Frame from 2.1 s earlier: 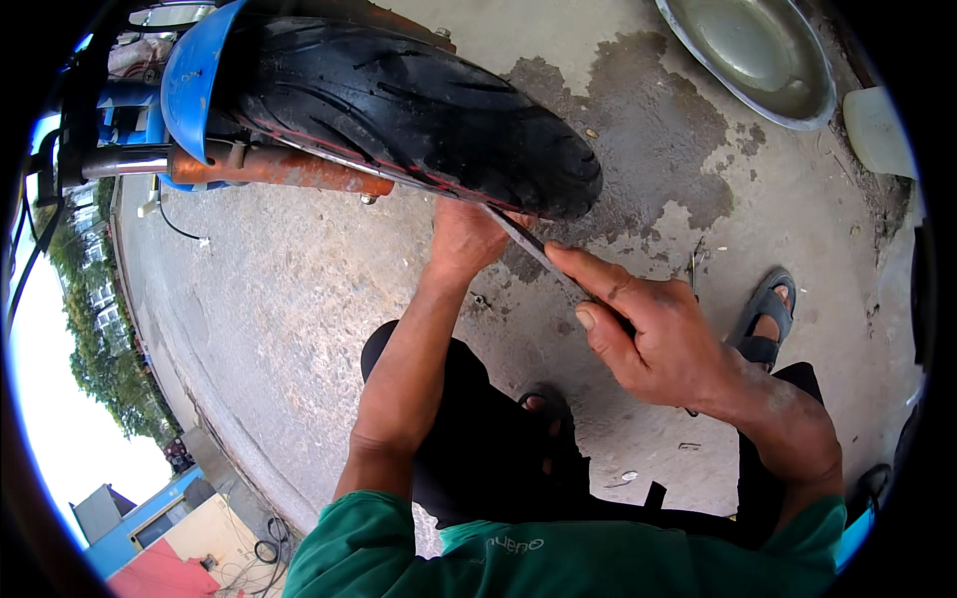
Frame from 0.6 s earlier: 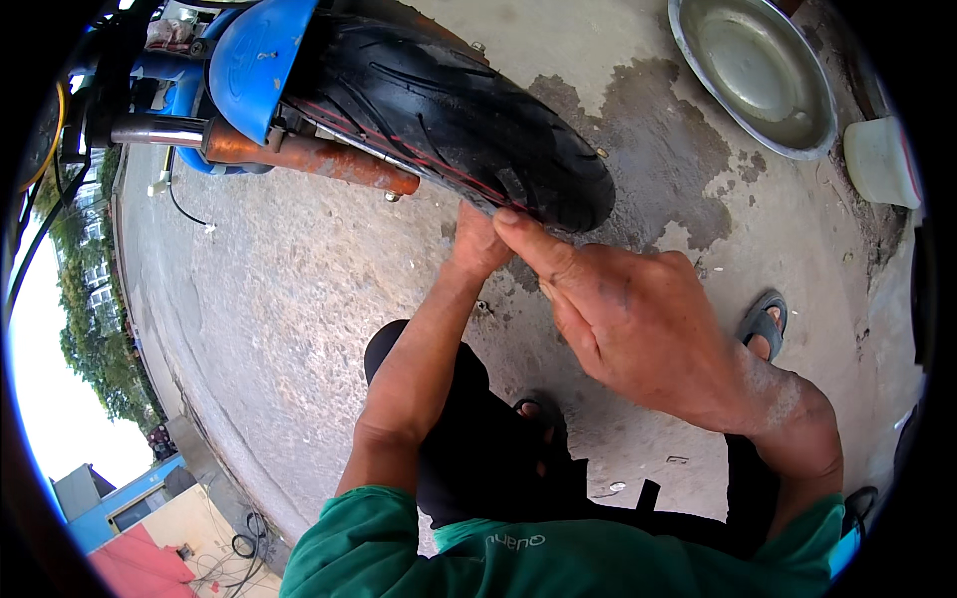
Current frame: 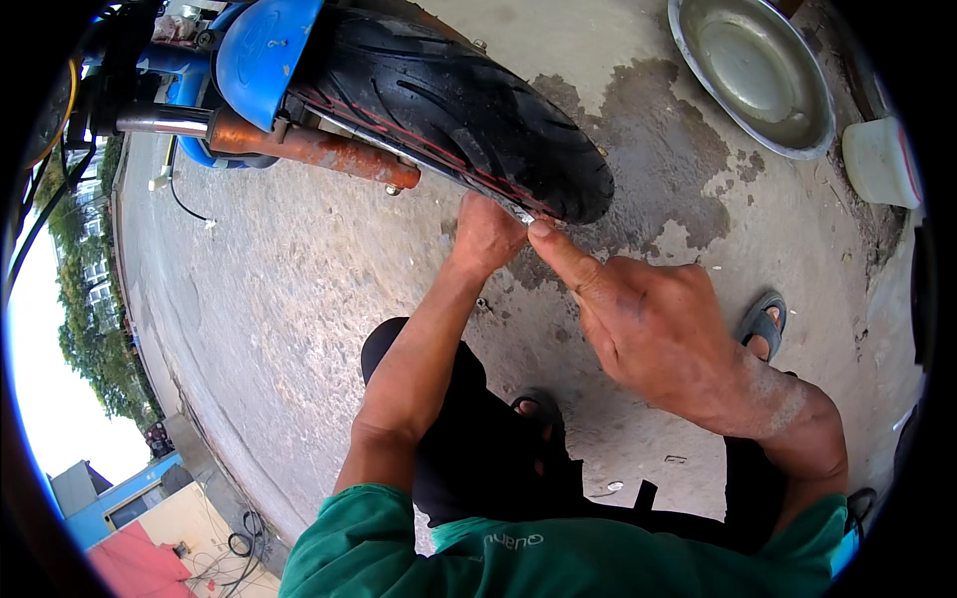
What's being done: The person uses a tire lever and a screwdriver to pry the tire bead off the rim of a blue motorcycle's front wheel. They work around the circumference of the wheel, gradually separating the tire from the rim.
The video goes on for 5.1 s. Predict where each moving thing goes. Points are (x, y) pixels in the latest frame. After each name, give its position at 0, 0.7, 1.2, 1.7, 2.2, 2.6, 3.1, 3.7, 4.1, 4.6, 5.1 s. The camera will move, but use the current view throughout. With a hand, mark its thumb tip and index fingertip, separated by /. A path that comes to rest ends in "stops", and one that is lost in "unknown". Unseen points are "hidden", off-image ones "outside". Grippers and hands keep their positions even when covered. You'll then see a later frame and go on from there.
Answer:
metal tire lever with red grip: (520, 217) (531, 220) (609, 254) (739, 251) (714, 255) stops
motorcycle front wheel with black tire: (446, 120) (443, 122) (485, 113) (547, 78) (549, 55) (531, 56) (533, 54) (523, 43) (522, 42) (519, 54) (504, 71)
left hand: (547, 210)/(537, 181) (552, 210)/(541, 186) (568, 222)/(551, 174) (535, 195)/(520, 150) (491, 182)/(485, 153) (473, 180)/(460, 162) (506, 208)/(498, 183) (540, 233)/(531, 187) (561, 263)/(549, 195) (577, 290)/(529, 185) (543, 264)/(506, 185)
right hand: (593, 298)/(540, 222) (603, 295)/(564, 234) (643, 300)/(606, 239) (718, 282)/(714, 259) (708, 273)/(703, 269) (694, 244)/(691, 242) (688, 226)/(684, 228) (691, 201)/(704, 226) (698, 190)/(703, 208) (696, 189)/(695, 213) (704, 168)/(702, 193)

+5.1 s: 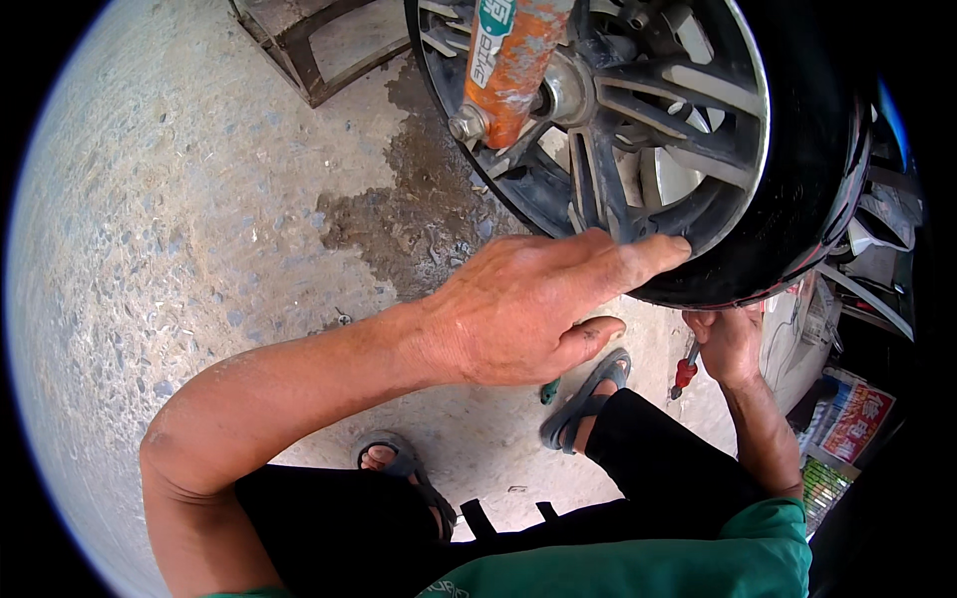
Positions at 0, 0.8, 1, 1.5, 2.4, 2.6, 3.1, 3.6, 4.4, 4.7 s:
metal tire lever with red grip: (695, 347) (712, 301) (724, 293) (538, 447) hidden hidden hidden hidden (832, 503) (838, 496)
motorcycle front wheel with black tire: (636, 105) (640, 113) (642, 123) (687, 134) (736, 144) (745, 135) (756, 124) (765, 135) (750, 124) (759, 134)
left hand: (600, 326)/(660, 244) (623, 360)/(612, 315) (685, 366)/(664, 328) (512, 586)/(498, 528) unknown
right hand: (717, 283)/(706, 298) (736, 268)/(720, 247) (747, 265)/(730, 230) (643, 284)/(724, 175) (700, 200)/(767, 104) (697, 199)/(765, 105) (690, 204)/(754, 96) (691, 203)/(775, 115) (679, 197)/(763, 105) (688, 199)/(772, 116)

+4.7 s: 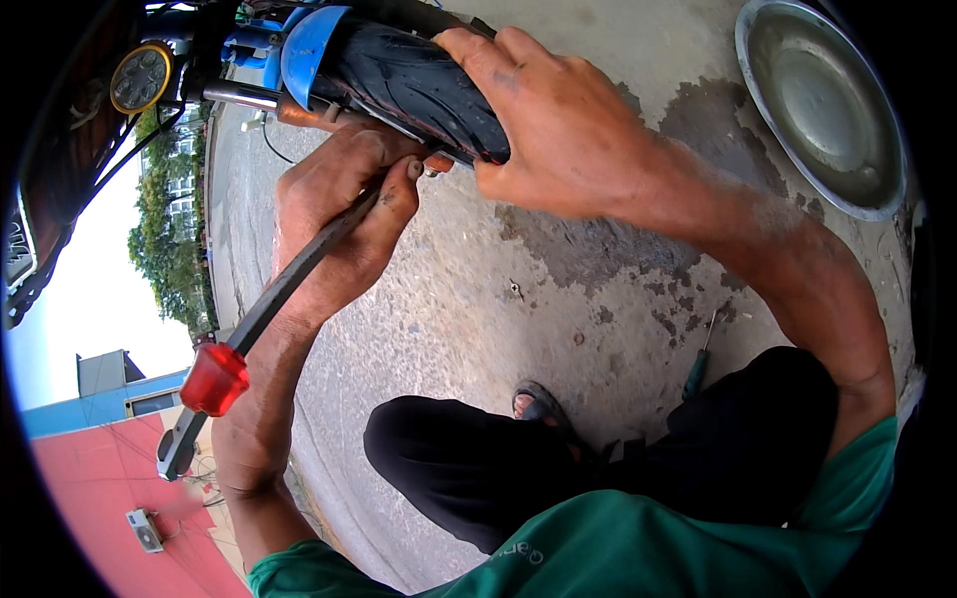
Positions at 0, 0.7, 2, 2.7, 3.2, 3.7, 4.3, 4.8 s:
metal tire lever with red grip: (290, 278) (242, 239) (251, 246) (319, 289) (262, 266) (319, 300) (238, 251) (331, 295)
left hand: (404, 168)/(403, 158) (365, 143)/(364, 135) (365, 141)/(365, 137) (425, 176)/(425, 166) (393, 152)/(391, 149) (411, 166)/(406, 163) (372, 141)/(379, 143) (439, 183)/(434, 182)
right hand: (491, 143)/(457, 32) (496, 145)/(455, 41) (494, 148)/(462, 44) (497, 148)/(465, 44) (496, 149)/(458, 38) (493, 151)/(469, 48) (490, 147)/(461, 34) (498, 151)/(460, 41)

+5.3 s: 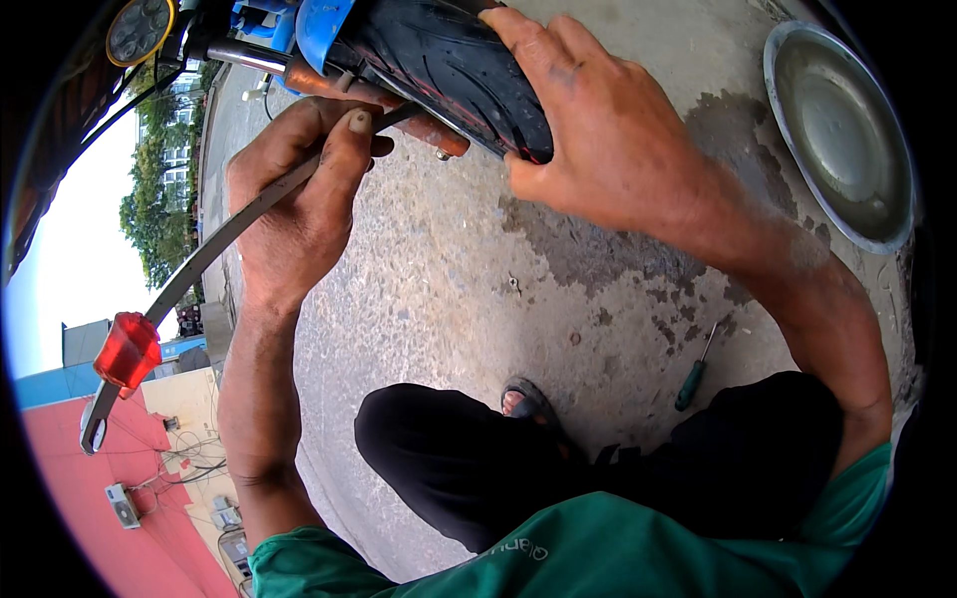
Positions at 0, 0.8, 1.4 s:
metal tire lever with red grip: (227, 235) (232, 235) (346, 305)
left hand: (363, 122)/(366, 115) (404, 117)/(400, 120) (464, 161)/(460, 146)

